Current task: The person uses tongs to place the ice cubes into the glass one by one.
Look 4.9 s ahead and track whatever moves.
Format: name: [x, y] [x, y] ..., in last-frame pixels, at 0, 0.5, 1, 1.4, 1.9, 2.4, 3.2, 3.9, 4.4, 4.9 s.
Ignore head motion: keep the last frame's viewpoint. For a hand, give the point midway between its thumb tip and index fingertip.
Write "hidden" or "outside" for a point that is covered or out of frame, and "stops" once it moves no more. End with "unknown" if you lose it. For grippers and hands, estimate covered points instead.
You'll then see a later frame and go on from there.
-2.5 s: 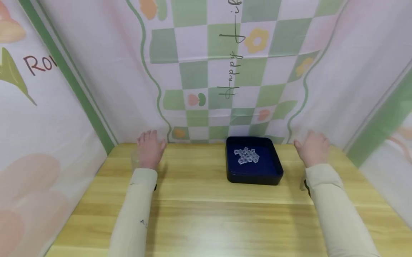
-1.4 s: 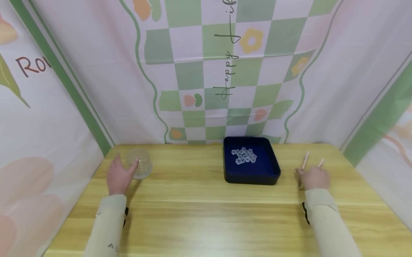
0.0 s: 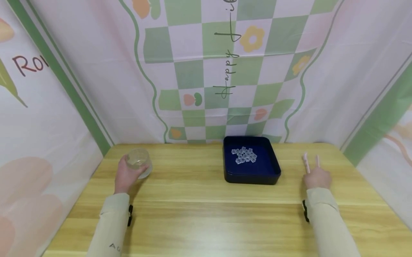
clear drinking glass: [139, 163] [139, 163] [139, 163] [139, 164] [139, 164] [139, 163] [151, 162] [167, 160] [173, 160] [177, 160]
pink tongs: [312, 165] [314, 161] [315, 159] [311, 156] [297, 146] [286, 141] [270, 148] [264, 153] [267, 159] [266, 162]
left hand: [146, 160] [146, 160] [146, 161] [146, 161] [146, 161] [146, 161] [158, 158] [175, 157] [182, 157] [186, 157]
right hand: [317, 178] [322, 171] [323, 168] [315, 165] [308, 152] [299, 146] [284, 151] [280, 157] [283, 163] [283, 165]

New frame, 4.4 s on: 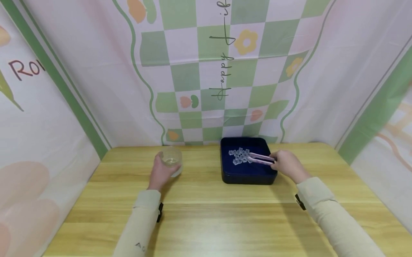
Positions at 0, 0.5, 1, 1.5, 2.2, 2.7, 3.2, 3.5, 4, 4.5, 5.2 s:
clear drinking glass: [171, 161] [175, 161] [181, 161] [184, 161] [187, 161] [188, 161] [191, 162] [193, 162] [196, 162] [200, 163] [202, 164]
pink tongs: [262, 158] [262, 161] [262, 161] [261, 161] [261, 162] [263, 158] [261, 152] [258, 149] [240, 147] [220, 153] [216, 158]
clear ice cube: [251, 160] [251, 160] [251, 160] [251, 160] [251, 159] [252, 156] [250, 149] [246, 146] [227, 144] [207, 151] [204, 157]
left hand: [179, 158] [183, 159] [189, 159] [192, 159] [195, 160] [196, 160] [199, 161] [201, 161] [204, 162] [208, 162] [211, 162]
right hand: [279, 162] [279, 165] [279, 166] [278, 165] [277, 165] [280, 164] [278, 156] [275, 153] [258, 150] [237, 156] [231, 161]

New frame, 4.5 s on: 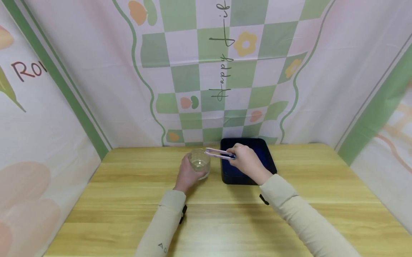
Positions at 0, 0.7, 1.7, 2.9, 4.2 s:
pink tongs: [220, 153] [216, 159] [214, 156] [258, 147] [258, 155]
right hand: [237, 156] [231, 161] [230, 159] [274, 152] [276, 162]

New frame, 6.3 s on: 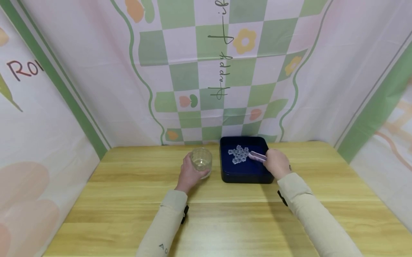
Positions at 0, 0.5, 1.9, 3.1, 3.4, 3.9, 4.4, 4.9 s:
pink tongs: [258, 156] [259, 150] [229, 148] [217, 160] [216, 158] [221, 152] [238, 142] [252, 141]
clear ice cube: [251, 154] [250, 148] [216, 144] [203, 158] hidden hidden hidden hidden
right hand: [275, 163] [275, 157] [246, 152] [232, 163] [232, 162] [237, 156] [255, 146] [268, 146]

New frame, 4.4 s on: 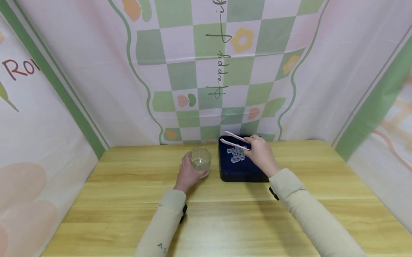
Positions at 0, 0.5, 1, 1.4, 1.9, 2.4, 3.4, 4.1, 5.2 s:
pink tongs: [236, 141] [250, 140] [253, 145] [252, 146] [252, 147] [251, 149] [251, 150] [254, 146] [226, 149]
clear ice cube: hidden hidden hidden hidden [244, 148] [244, 148] [244, 148] [245, 144] [213, 145]
right hand: [253, 145] [266, 145] [269, 151] [269, 154] [269, 154] [268, 155] [267, 156] [270, 152] [243, 153]

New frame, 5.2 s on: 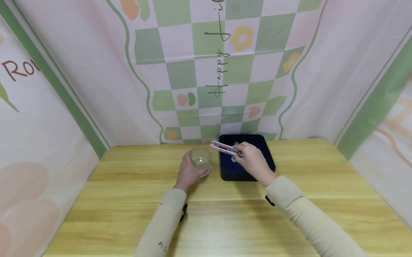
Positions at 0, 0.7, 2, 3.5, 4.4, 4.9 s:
pink tongs: [226, 148] [216, 158] [223, 146] [258, 152] stops
clear ice cube: [213, 144] [203, 156] hidden hidden hidden hidden
right hand: [243, 152] [230, 162] [241, 150] [276, 158] stops

